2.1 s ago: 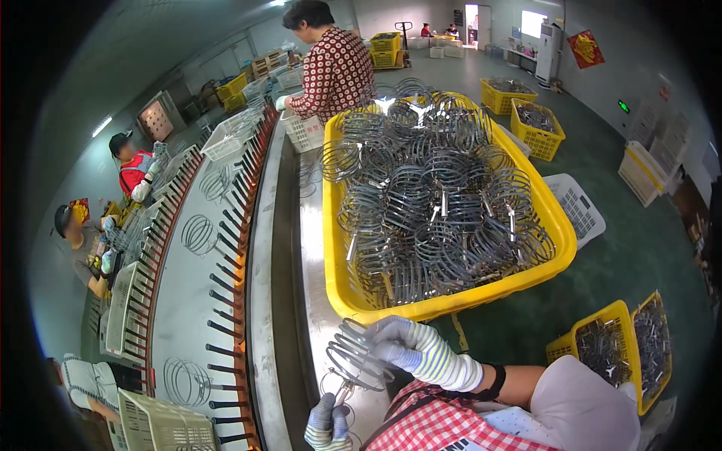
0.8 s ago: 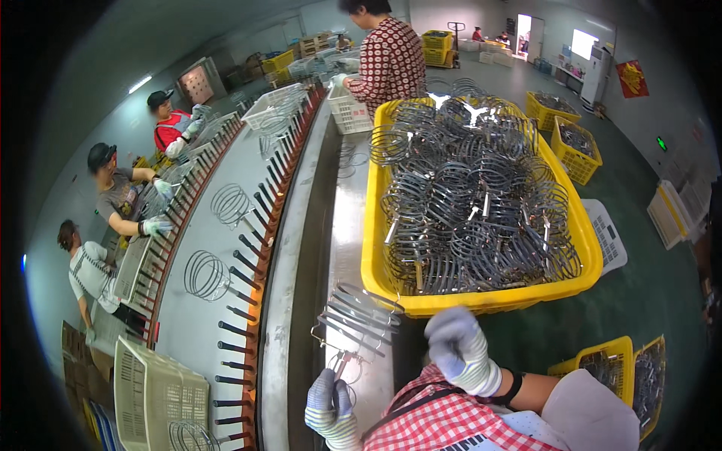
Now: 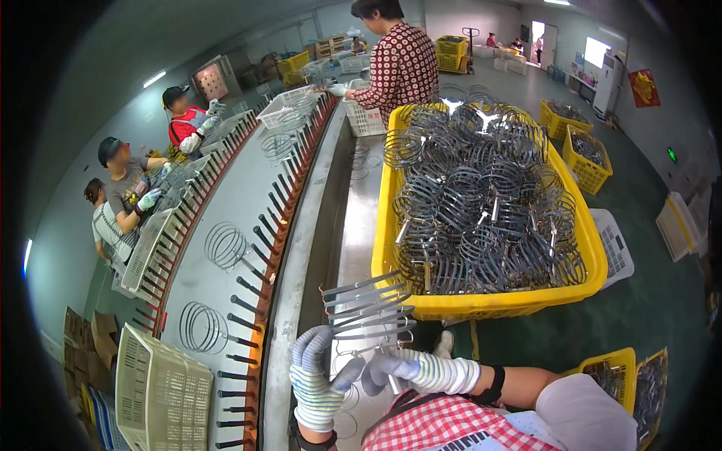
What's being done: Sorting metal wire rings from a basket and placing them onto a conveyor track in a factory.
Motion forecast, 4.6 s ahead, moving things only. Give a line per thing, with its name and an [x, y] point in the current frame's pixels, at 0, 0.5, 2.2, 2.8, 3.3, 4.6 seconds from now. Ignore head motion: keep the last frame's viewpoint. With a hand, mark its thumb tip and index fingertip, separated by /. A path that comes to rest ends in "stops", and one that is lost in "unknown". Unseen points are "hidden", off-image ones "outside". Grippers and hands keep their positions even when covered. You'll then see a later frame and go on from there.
wire ring rack with metal stem: [368, 310] [380, 298] [220, 261] [220, 261] [220, 261] hidden
left hand: [362, 362]/[329, 335] [366, 374]/[364, 369] [254, 357]/[244, 353] [272, 360]/[253, 350] [220, 327]/[212, 322] [235, 447]/[238, 441]
right hand: [381, 361]/[374, 386] [370, 351]/[354, 354] [540, 249]/[540, 232] [572, 174]/[563, 154] [560, 191]/[548, 172] [538, 195]/[528, 180]

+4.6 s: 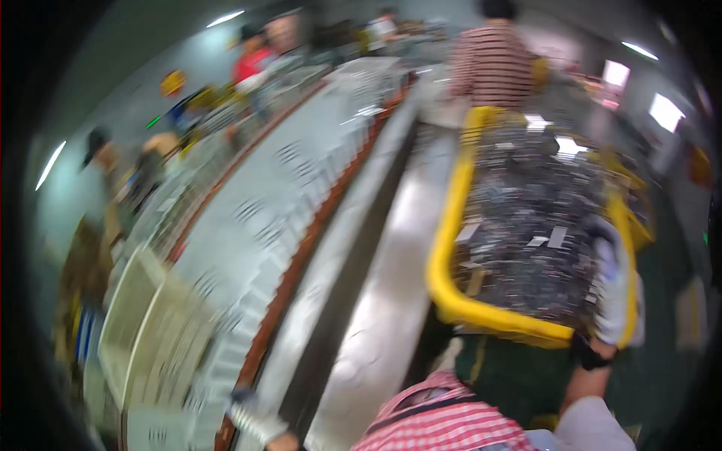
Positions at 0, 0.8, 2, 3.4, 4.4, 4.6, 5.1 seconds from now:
wire ring rack with metal stem: hidden [582, 132] [357, 308] [179, 328] hidden hidden hidden
wire ring rack with metal stem: hidden hidden hidden [497, 204] [323, 302] [308, 320] [302, 335]
wire ring rack with metal stem: hidden hidden hidden hidden hidden [590, 174] [575, 177]
left hand: [226, 399]/[232, 394] [258, 369]/[268, 368] [380, 357]/[387, 352] [250, 334]/[233, 330] [347, 376]/[345, 361] [333, 387]/[332, 374] [342, 394]/[340, 380]
right hand: [604, 240]/[598, 223] [583, 134]/[585, 137] [455, 203]/[454, 197] [490, 211]/[486, 203] [599, 143]/[600, 144] [596, 182]/[599, 186] [585, 179]/[588, 180]

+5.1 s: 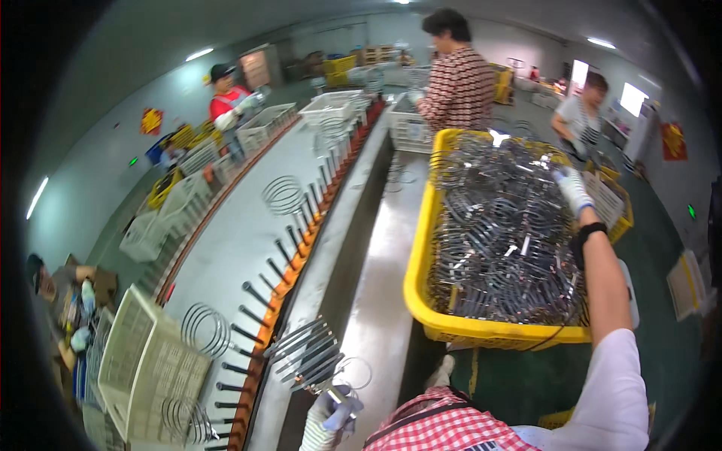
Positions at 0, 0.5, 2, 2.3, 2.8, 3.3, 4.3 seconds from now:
wire ring rack with metal stem: [305, 353] [271, 375] [313, 300] [392, 276] [211, 303] [199, 329] [166, 435]
wire ring rack with metal stem: [546, 171] [575, 173] [376, 323] [509, 317] [536, 288] [532, 291] [509, 300]
left hand: [350, 403]/[347, 391] [320, 404]/[315, 394] [369, 376]/[363, 357] [433, 342]/[439, 331] [241, 307]/[234, 303] [228, 339]/[222, 343] [194, 426]/[187, 427]
right hand: [556, 172]/[560, 172] [589, 143]/[586, 148] [516, 310]/[510, 295] [455, 339]/[431, 317] [499, 306]/[492, 300] [494, 311]/[489, 296] [486, 309]/[479, 300]

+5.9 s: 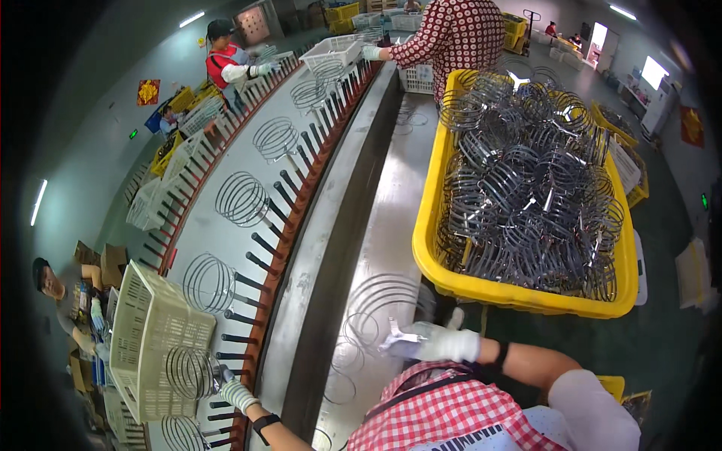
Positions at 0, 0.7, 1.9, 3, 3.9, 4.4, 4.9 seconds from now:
wire ring rack with metal stem: [190, 372] [185, 426] hidden hidden hidden hidden hidden
wire ring rack with metal stem: [389, 310] [356, 292] [372, 256] stops
wire ring rack with metal stem: hidden hidden [607, 248] [609, 242] [366, 338] [339, 341] [365, 274]
left hand: [222, 366]/[221, 378] [361, 389]/[358, 379] [334, 391]/[324, 382] [343, 365]/[338, 355] [376, 380]/[387, 372] [380, 378]/[366, 369] [387, 319]/[374, 322]
right hand: [401, 359]/[387, 342] [373, 316]/[373, 311] [613, 250]/[611, 240] [622, 233]/[617, 233] [416, 325]/[419, 312] [382, 315]/[365, 308] [412, 244]/[393, 235]

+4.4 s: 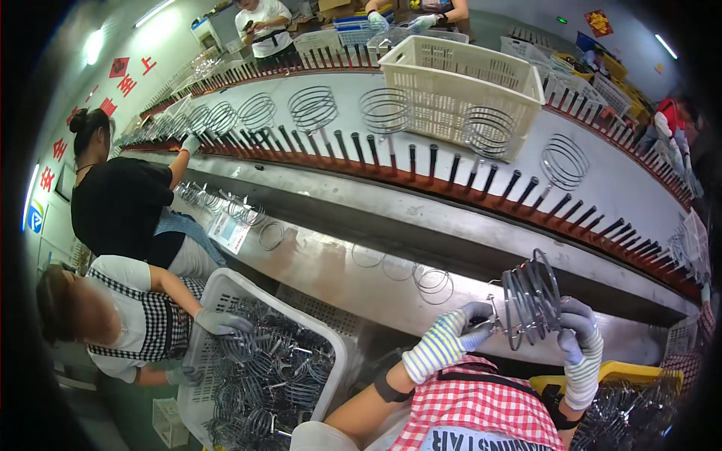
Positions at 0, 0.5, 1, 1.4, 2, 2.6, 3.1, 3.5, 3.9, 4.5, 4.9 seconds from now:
wire ring rack with metal stem: [530, 299] [581, 317] [609, 322] [623, 306] [685, 336] hidden hidden hidden hidden hidden hidden
left hand: [492, 332]/[493, 318] [530, 335]/[527, 323] [554, 334]/[553, 322] [590, 331]/[589, 317] [652, 357]/[656, 344] [685, 361]/[696, 337] [693, 352]/[698, 335] unknown
right hand: [562, 337]/[561, 322] [591, 354]/[599, 338] [617, 356]/[620, 346] [650, 351]/[658, 335] [666, 357]/[663, 342] [688, 369]/[677, 366] [690, 364]/[682, 362] unknown

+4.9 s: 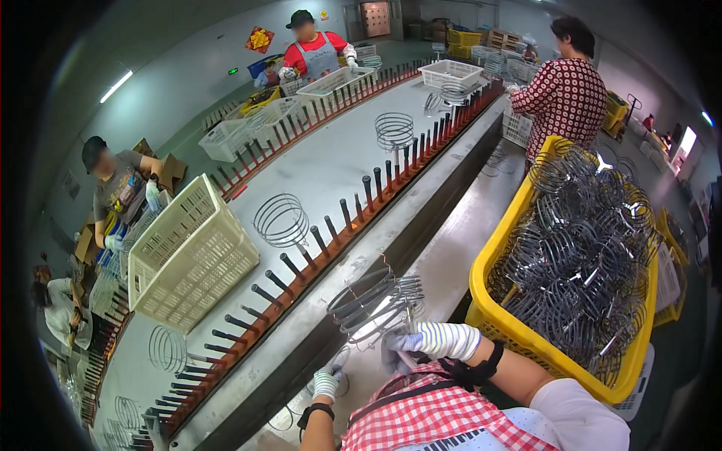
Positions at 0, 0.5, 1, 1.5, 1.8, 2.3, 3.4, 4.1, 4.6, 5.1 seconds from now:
wire ring rack with metal stem: [407, 291] [407, 291] [407, 291] [407, 291] [407, 291] [407, 291] [407, 291] [433, 248] [352, 167] hidden
wire ring rack with metal stem: [367, 304] [381, 239] [323, 183] [307, 196] [296, 202] [261, 236] [215, 300] hidden hidden hidden
left hand: [339, 374]/[336, 366] [404, 300]/[406, 297] [335, 201]/[331, 202] [331, 212]/[327, 214] [321, 221]/[315, 230] [289, 249]/[288, 251] [341, 287]/[337, 287] [442, 269]/[434, 269] [380, 180]/[374, 170] [360, 184]/[355, 184]
right hand: [391, 346]/[391, 365] [388, 290]/[373, 284] [496, 254]/[485, 248] [547, 211]/[542, 209] [539, 203]/[535, 203] [533, 200]/[529, 200] [522, 213]/[520, 214] [533, 208]/[531, 209] stops

